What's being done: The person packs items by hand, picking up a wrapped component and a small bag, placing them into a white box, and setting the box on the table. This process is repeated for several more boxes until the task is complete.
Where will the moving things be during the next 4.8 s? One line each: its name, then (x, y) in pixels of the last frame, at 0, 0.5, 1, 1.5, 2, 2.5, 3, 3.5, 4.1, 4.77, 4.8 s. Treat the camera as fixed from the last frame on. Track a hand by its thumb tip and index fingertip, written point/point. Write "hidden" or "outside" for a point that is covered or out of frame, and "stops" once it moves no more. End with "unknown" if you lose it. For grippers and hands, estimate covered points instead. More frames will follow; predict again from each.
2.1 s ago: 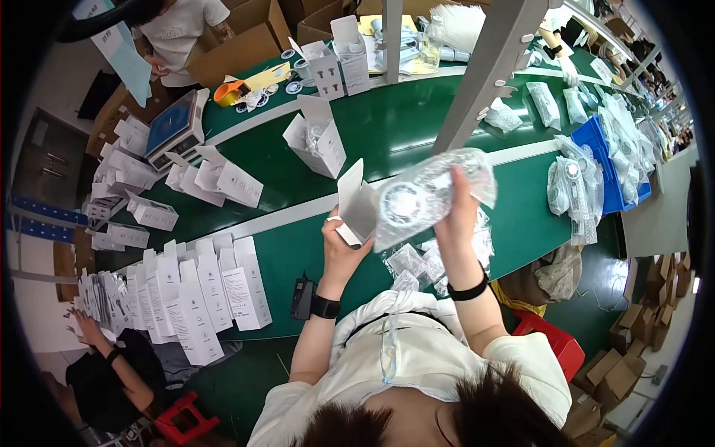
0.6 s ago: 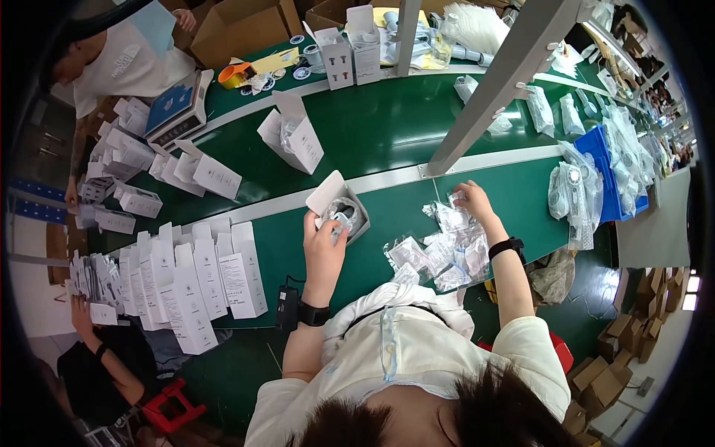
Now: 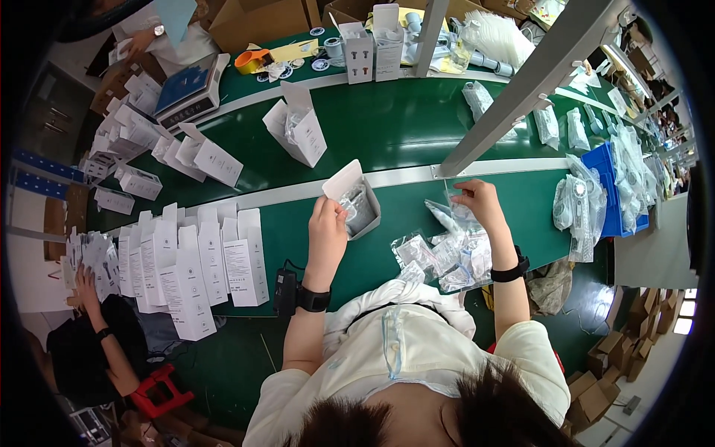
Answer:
white carton: (353, 203) (345, 202) (347, 198) (365, 100) stops
white carton: (246, 264) (246, 264) (246, 249) (333, 241) (332, 221) (367, 184) (360, 208) (351, 206) stops
bubble-wrapped component: (356, 209) (354, 203) (353, 198) (368, 93) stops
bubble-wrapped component: (479, 102) (479, 102) (479, 102) (479, 102) (457, 115) (496, 141) (410, 156) (362, 208) (358, 210) stops
small clear accessory bag: (449, 212) (349, 207) (356, 222) hidden hidden hidden hidden hidden hidden hidden hidden
small clear accessory bag: hidden hidden (444, 215) (444, 215) (444, 215) (444, 215) (444, 215) (439, 213) (386, 224) (355, 229) (356, 225)
left hand: (344, 213)/(338, 211) (341, 208)/(336, 208) (262, 258)/(241, 241) (333, 248)/(310, 219) (336, 237)/(304, 210) (368, 221)/(349, 179) (387, 213)/(355, 195) (370, 231)/(337, 212) (347, 218)/(342, 218) (225, 244)/(202, 222) (225, 243)/(203, 221)
right hand: (457, 197)/(458, 189) (366, 223)/(357, 218) (358, 231)/(361, 174) (371, 155)/(395, 116) (454, 106)/(459, 93) (498, 131)/(508, 118) (401, 162)/(452, 145) (436, 207)/(443, 190) (388, 220)/(395, 212) (362, 238)/(367, 174) (361, 234)/(368, 171)

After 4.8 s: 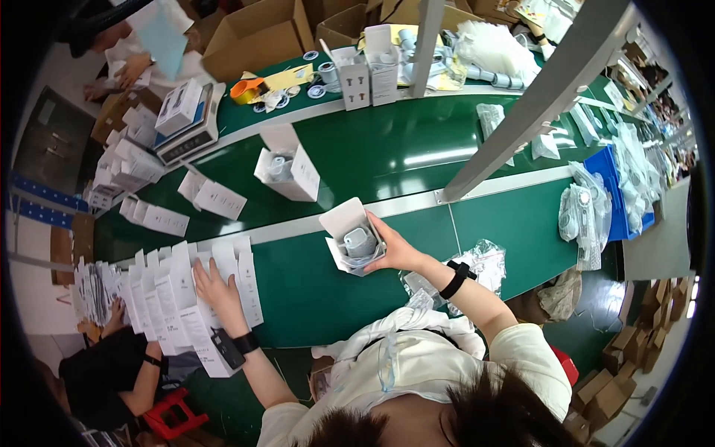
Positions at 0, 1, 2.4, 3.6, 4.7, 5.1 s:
white carton: (353, 237) (289, 158) stops
white carton: hidden (385, 259) (379, 209) (365, 237) (375, 235) (381, 238)
bubble-wrapped component: (357, 242) (287, 153) stops
bubble-wrapped component: (493, 126) (493, 126) (421, 205) (376, 229) (384, 230) (384, 238)
left hand: (231, 281)/(207, 261) (386, 249)/(361, 223) (394, 249)/(365, 221) (371, 260)/(343, 248) (363, 240)/(353, 244) (274, 270)/(241, 252)
right hand: (366, 268)/(368, 204) (514, 150)/(512, 145) (427, 203)/(461, 180) (405, 237)/(397, 221) (418, 246)/(418, 240) (392, 261)/(394, 217)

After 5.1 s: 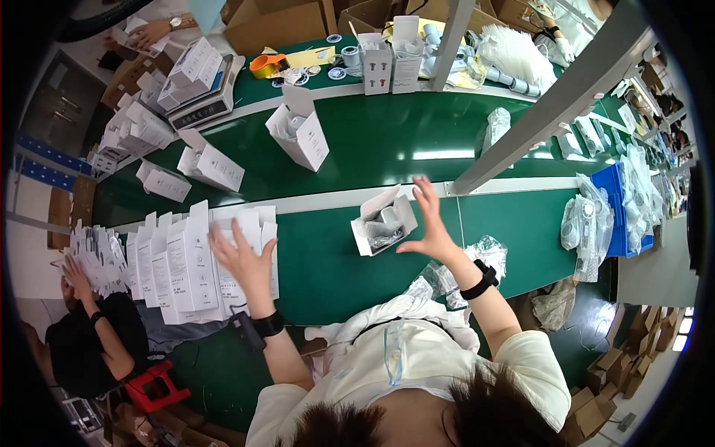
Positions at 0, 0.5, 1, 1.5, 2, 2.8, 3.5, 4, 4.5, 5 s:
white carton: (383, 221) (388, 113) (304, 131) stops
white carton: hidden (345, 229) (360, 238) (394, 209) (401, 213) (388, 221) stops
bubble-wrapped component: (385, 221) (396, 107) (322, 131) stops
bubble-wrapped component: (496, 129) (496, 129) (496, 129) (514, 174) (494, 183) (395, 227) (396, 230) hidden hidden hidden
small clear accessory bag: hidden hidden hidden hidden hidden (481, 239) (464, 226) (390, 237) (384, 232) (387, 230)
left hand: (270, 245)/(239, 223) (352, 251)/(329, 216) (358, 240)/(340, 224) (391, 240)/(373, 198) (413, 243)/(387, 220) (393, 250)/(363, 235) (380, 230)/(373, 229) (371, 224)/(368, 222) (268, 255)/(256, 243) (276, 259)/(243, 245)
right hand: (391, 246)/(399, 200) (381, 138)/(422, 101) (505, 159)/(509, 154) (522, 159)/(521, 152) (463, 191)/(505, 172) (460, 244)/(481, 230) (483, 213)/(485, 205) (405, 243)/(396, 239) (388, 259)/(389, 241) (388, 259)/(390, 244)

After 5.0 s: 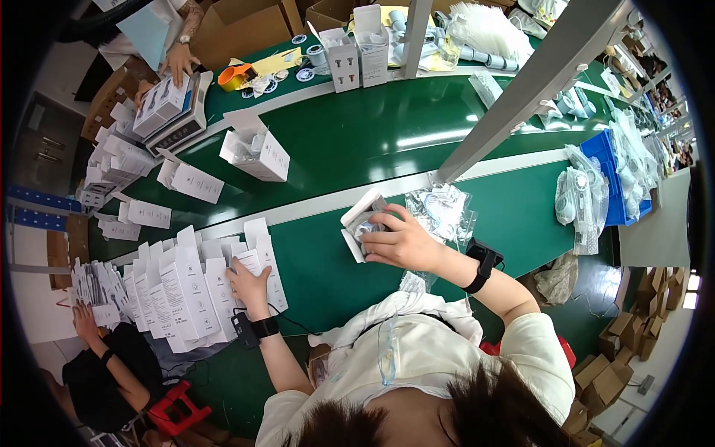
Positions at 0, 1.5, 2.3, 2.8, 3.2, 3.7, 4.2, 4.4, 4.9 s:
white carton: (365, 226) (282, 138) stops
white carton: (260, 272) (372, 211) (371, 194) (349, 223) (353, 224) (354, 220) (351, 228) stops
white carton: hidden hidden (191, 284) (191, 284) (191, 284) (191, 284) (191, 284) (191, 284) (228, 265)
bubble-wrapped component: (487, 91) (472, 100) (458, 183) (360, 230) (353, 239) (347, 236) (355, 235) (358, 235) (365, 233)
small clear accessory bag: (366, 231) (358, 136) hidden hidden hidden hidden hidden hidden hidden
small clear accessory bag: hidden hidden hidden (437, 209) (431, 211) (358, 250) (353, 238) (355, 235) (361, 244)
left hand: (268, 268)/(234, 258) (379, 241)/(358, 206) (391, 223)/(354, 204) (368, 248)/(326, 228) (351, 243)/(344, 238) (344, 231)/(338, 229) (327, 235)/(318, 231) (200, 259)/(166, 259) (244, 285)/(194, 269)
right hand: (372, 260)/(373, 244) (476, 105)/(482, 85) (459, 186)/(478, 165) (425, 209)/(429, 187) (440, 202)/(438, 188) (376, 238)/(361, 237) (371, 242)/(361, 233) (374, 245)/(371, 233) (367, 254)/(364, 201)

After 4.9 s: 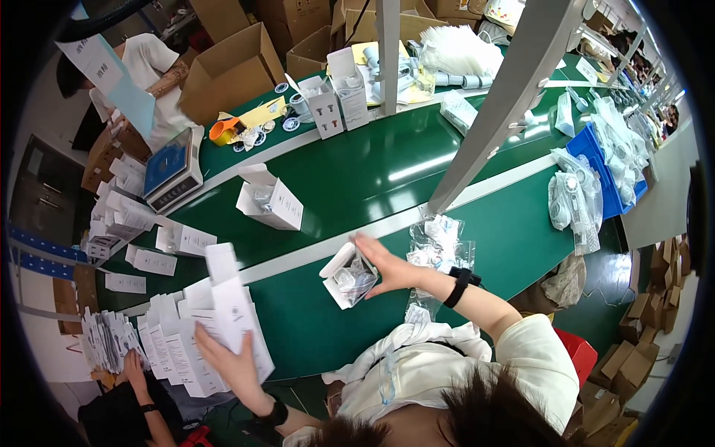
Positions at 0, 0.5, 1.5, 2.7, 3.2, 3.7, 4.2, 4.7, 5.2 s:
white carton: (350, 274) (378, 148) (289, 186) stops
white carton: (232, 315) (342, 292) (362, 235) (347, 276) (345, 278) (340, 283) (343, 222) (273, 202) (273, 202)
white carton: hidden hidden hidden hidden hidden (226, 348) (236, 333) (338, 289) (346, 282)
bubble-wrapped component: (354, 278) (376, 148) (329, 168) (329, 168) (329, 168) (329, 168) hidden hidden hidden
bubble-wrapped component: (459, 113) (459, 113) (494, 192) (350, 285) (347, 283) (344, 283) (345, 223) (334, 175) (334, 175)
small clear accessory bag: hidden hidden hidden (438, 231) (422, 234) (354, 285) (349, 238) hidden hidden
left hand: (250, 332)/(201, 319) (350, 300)/(310, 277) (377, 267)/(347, 234) (358, 294)/(338, 282) (340, 279)/(333, 279) (319, 281)/(306, 275) (260, 345)/(218, 323) (340, 293)/(308, 275) (350, 289)/(323, 271)
right hand: (364, 295)/(355, 245) (373, 184)/(396, 138) (508, 175)/(517, 160) (443, 225)/(448, 216) (429, 234)/(442, 224) (373, 298)/(353, 281) (349, 252)/(359, 197) (442, 202)/(437, 196) (467, 133)/(475, 116)

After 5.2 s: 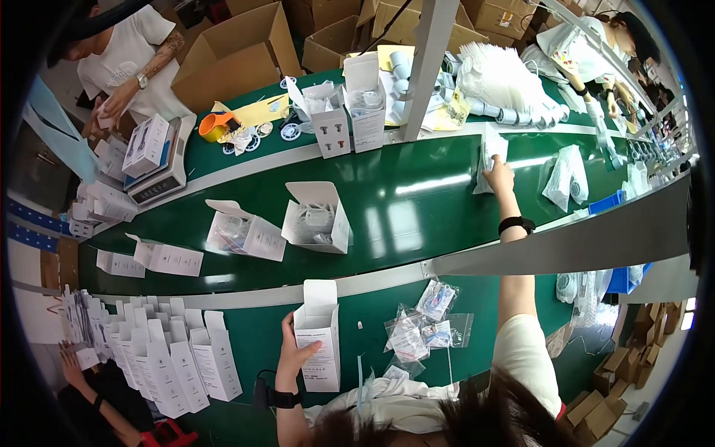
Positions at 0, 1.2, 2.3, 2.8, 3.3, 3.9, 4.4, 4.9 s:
white carton: (317, 337) (327, 341) (334, 362) (323, 355) (347, 219) (334, 212) stops
white carton: (216, 359) (216, 359) (216, 359) (216, 359) (254, 352) (308, 339) (326, 352) (355, 317)
bubble-wrapped component: (490, 159) (337, 328) (331, 367) (321, 357) (348, 219) (337, 211) stops
bubble-wrapped component: hidden hidden hidden hidden hidden (522, 176) (489, 169) (502, 304)
small clear accessory bag: (437, 298) (437, 298) (353, 389) (329, 368) (346, 235) (332, 230) stops
left hand: (321, 344)/(295, 315) (360, 334)/(317, 335) (324, 361)/(316, 360) (261, 348)/(236, 338) (270, 365)/(233, 343) (308, 336)/(288, 313) (329, 362)/(308, 325) (370, 344)/(338, 325)
right hand: (483, 172)/(496, 153) (344, 328)/(365, 311) (367, 381)/(376, 380) (346, 374)/(335, 352) (342, 250)/(381, 189) (516, 225)/(518, 224) (479, 169)/(498, 149) (521, 282)/(509, 264)

